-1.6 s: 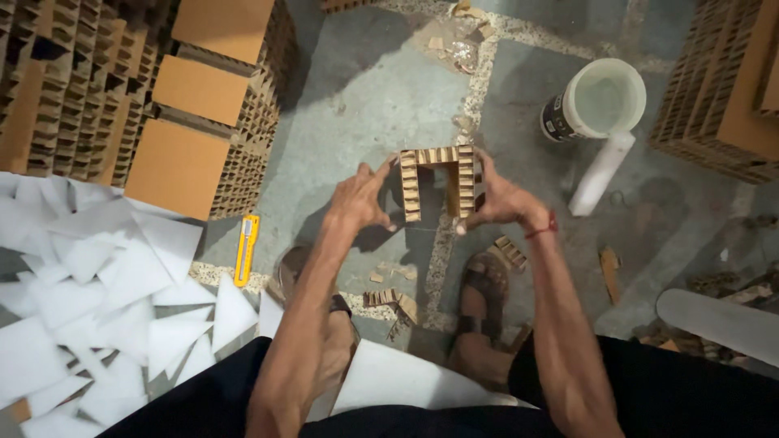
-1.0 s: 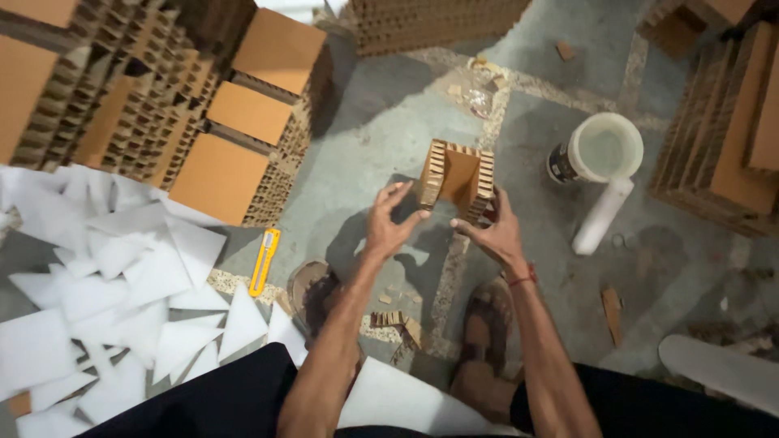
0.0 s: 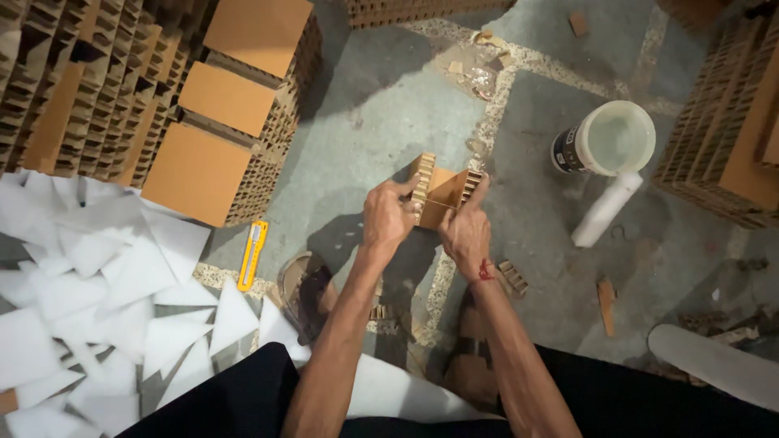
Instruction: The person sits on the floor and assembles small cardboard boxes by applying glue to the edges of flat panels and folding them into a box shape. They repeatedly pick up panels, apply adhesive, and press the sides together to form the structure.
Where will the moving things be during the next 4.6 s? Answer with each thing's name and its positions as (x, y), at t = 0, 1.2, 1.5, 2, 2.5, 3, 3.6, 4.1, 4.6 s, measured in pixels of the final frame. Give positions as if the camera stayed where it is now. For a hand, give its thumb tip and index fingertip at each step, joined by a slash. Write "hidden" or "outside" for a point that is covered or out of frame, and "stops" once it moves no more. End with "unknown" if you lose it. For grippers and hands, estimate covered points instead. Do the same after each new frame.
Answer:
U-shaped folded honeycomb cardboard piece: (443, 195) outside hidden hidden hidden hidden hidden hidden hidden
three-section honeycomb cardboard panel: (226, 99) (226, 99) (226, 99) (226, 99) (212, 130) (470, 182) (451, 211) (469, 207) (467, 206)
white foam glue applicator strip: (607, 209) (607, 209) (607, 209) (607, 209) (607, 209) (607, 209) (607, 209) (694, 112) (733, 140)
left hand: (413, 203)/(417, 176) (385, 181)/(364, 163) (354, 189)/(322, 169) (248, 197)/(135, 184) (214, 222)/(157, 199) (380, 248)/(353, 167) (387, 215)/(381, 207) (406, 207)/(404, 201) (405, 201)/(401, 199)
right hand: (452, 210)/(494, 178) (676, 110)/(699, 67) (702, 93)/(751, 40) (404, 259)/(404, 253) (374, 266)/(375, 247) (544, 220)/(534, 210) (641, 217)/(612, 196) (642, 120)/(665, 113) (713, 141)/(703, 142)

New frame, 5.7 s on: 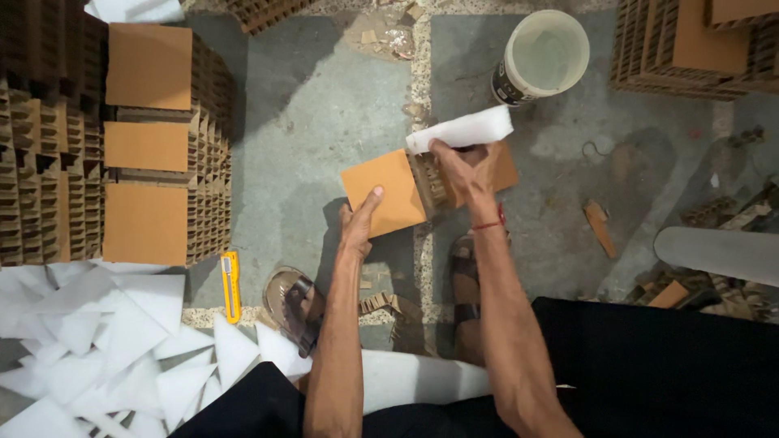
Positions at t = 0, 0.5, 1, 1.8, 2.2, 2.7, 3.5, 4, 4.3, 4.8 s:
three-section honeycomb cardboard panel: (432, 183) (431, 175) (435, 177) (425, 179) (434, 187) (427, 185) (415, 181) (420, 175) (408, 184) (404, 183)
white foam glue applicator strip: (460, 130) (487, 171) (470, 189) (474, 182) (465, 143) (482, 152) (462, 206) (648, 90) (596, 60) (655, 35)
left hand: (378, 190)/(366, 195) (376, 191)/(364, 194) (376, 191)/(353, 198) (370, 193)/(369, 189) (376, 194)/(381, 186) (372, 195)/(375, 188) (358, 195)/(362, 190) (400, 198)/(369, 157) (425, 214)/(407, 167) (423, 212)/(403, 171)
right hand: (436, 144)/(449, 133) (459, 180)/(463, 185) (445, 207)/(463, 172) (455, 201)/(461, 184) (440, 154)/(452, 141) (453, 158)/(466, 145) (444, 226)/(450, 195) (601, 91)/(624, 80) (567, 80)/(585, 61) (612, 46)/(622, 35)

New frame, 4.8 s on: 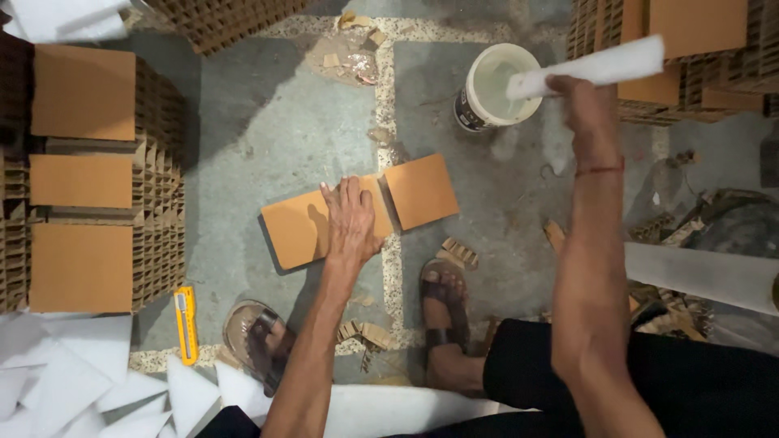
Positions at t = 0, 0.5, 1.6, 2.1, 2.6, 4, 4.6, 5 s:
three-section honeycomb cardboard panel: (365, 209) (357, 212) (362, 207) (366, 209) (371, 206) (366, 190) (369, 192) (364, 198)
white foam glue applicator strip: (587, 68) (510, 174) (432, 206) (430, 164) (435, 182) (464, 189) (487, 209) (506, 201)
left hand: (385, 237)/(363, 197) (377, 231)/(361, 195) (381, 239)/(360, 189) (379, 247)/(367, 193) (399, 235)/(369, 195) (397, 234)/(357, 188) (389, 235)/(350, 188) (381, 248)/(339, 194)
right hand: (551, 76)/(559, 67) (501, 174)/(492, 180) (413, 216)/(423, 202) (408, 176)/(415, 165) (415, 184)/(422, 174) (442, 210)/(451, 192) (456, 221)/(457, 215) (487, 192)/(473, 190)

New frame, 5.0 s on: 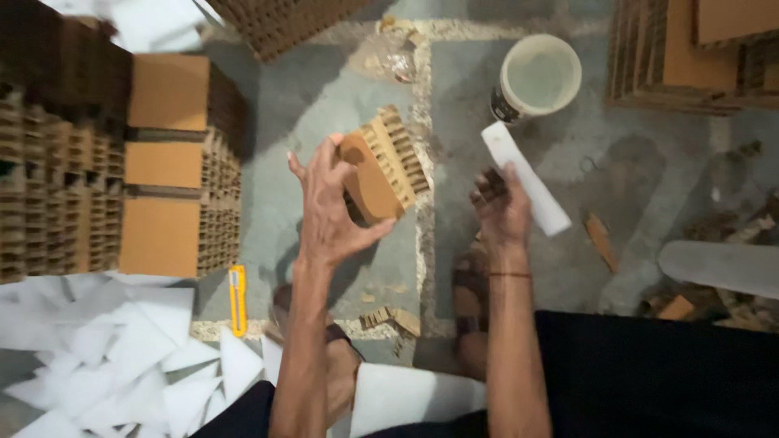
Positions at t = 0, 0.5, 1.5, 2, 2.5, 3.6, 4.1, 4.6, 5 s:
three-section honeycomb cardboard panel: (377, 168) (372, 171) (400, 177) (398, 181) (391, 175) (396, 178) (394, 172) (392, 178) (390, 180)
white foam glue applicator strip: (526, 179) (476, 130) (567, 36) (611, 15) (507, 144) (449, 148) (472, 183) (386, 222) (371, 227)
left hand: (394, 220)/(352, 162) (369, 234)/(333, 162) (416, 222)/(413, 202) (425, 220)/(415, 201) (331, 205)/(303, 202) stops
right hand: (506, 170)/(492, 169) (451, 124)/(445, 137) (536, 61)/(552, 42) (566, 43)/(582, 37) (476, 153)/(485, 155) (431, 160)/(439, 154) (441, 196)/(450, 184) (361, 224)/(365, 218) (353, 227)/(354, 217)

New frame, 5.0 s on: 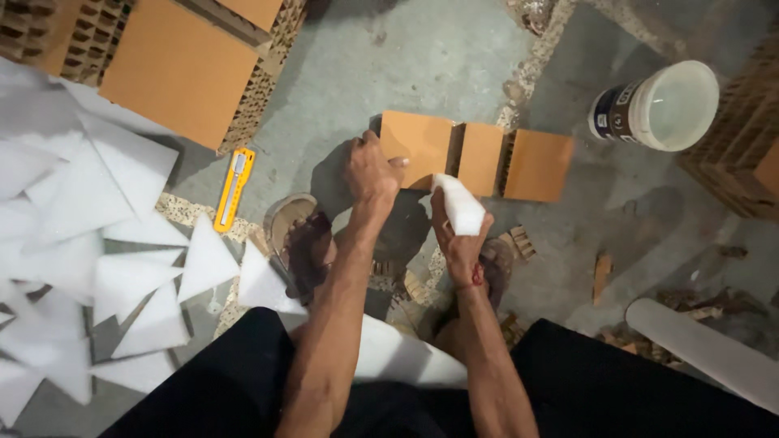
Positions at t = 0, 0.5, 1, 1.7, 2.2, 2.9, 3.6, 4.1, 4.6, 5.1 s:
three-section honeycomb cardboard panel: (478, 158) (478, 157) (477, 156) (480, 154) (479, 156) (462, 163) (461, 157) (460, 164) (468, 153) (457, 158)
white foam glue applicator strip: (458, 203) (470, 114) (460, 198) (468, 181) (462, 155) (660, 209) (637, 184) stops
left hand: (404, 157)/(374, 139) (401, 158)/(377, 139) (403, 157)/(372, 140) (403, 157)/(372, 140) (403, 158)/(372, 140) (390, 166)/(365, 153) (385, 160)/(360, 146) (407, 160)/(371, 130) (456, 167)/(436, 134) (439, 160)/(422, 131)
right hand: (439, 194)/(443, 184) (450, 114)/(458, 124) (442, 194)/(445, 195) (449, 183)/(456, 187) (445, 156)/(448, 160) (665, 201)/(646, 191) (538, 171)/(559, 174) (487, 166)/(499, 174) (484, 173)/(495, 179) (466, 179)/(475, 188)

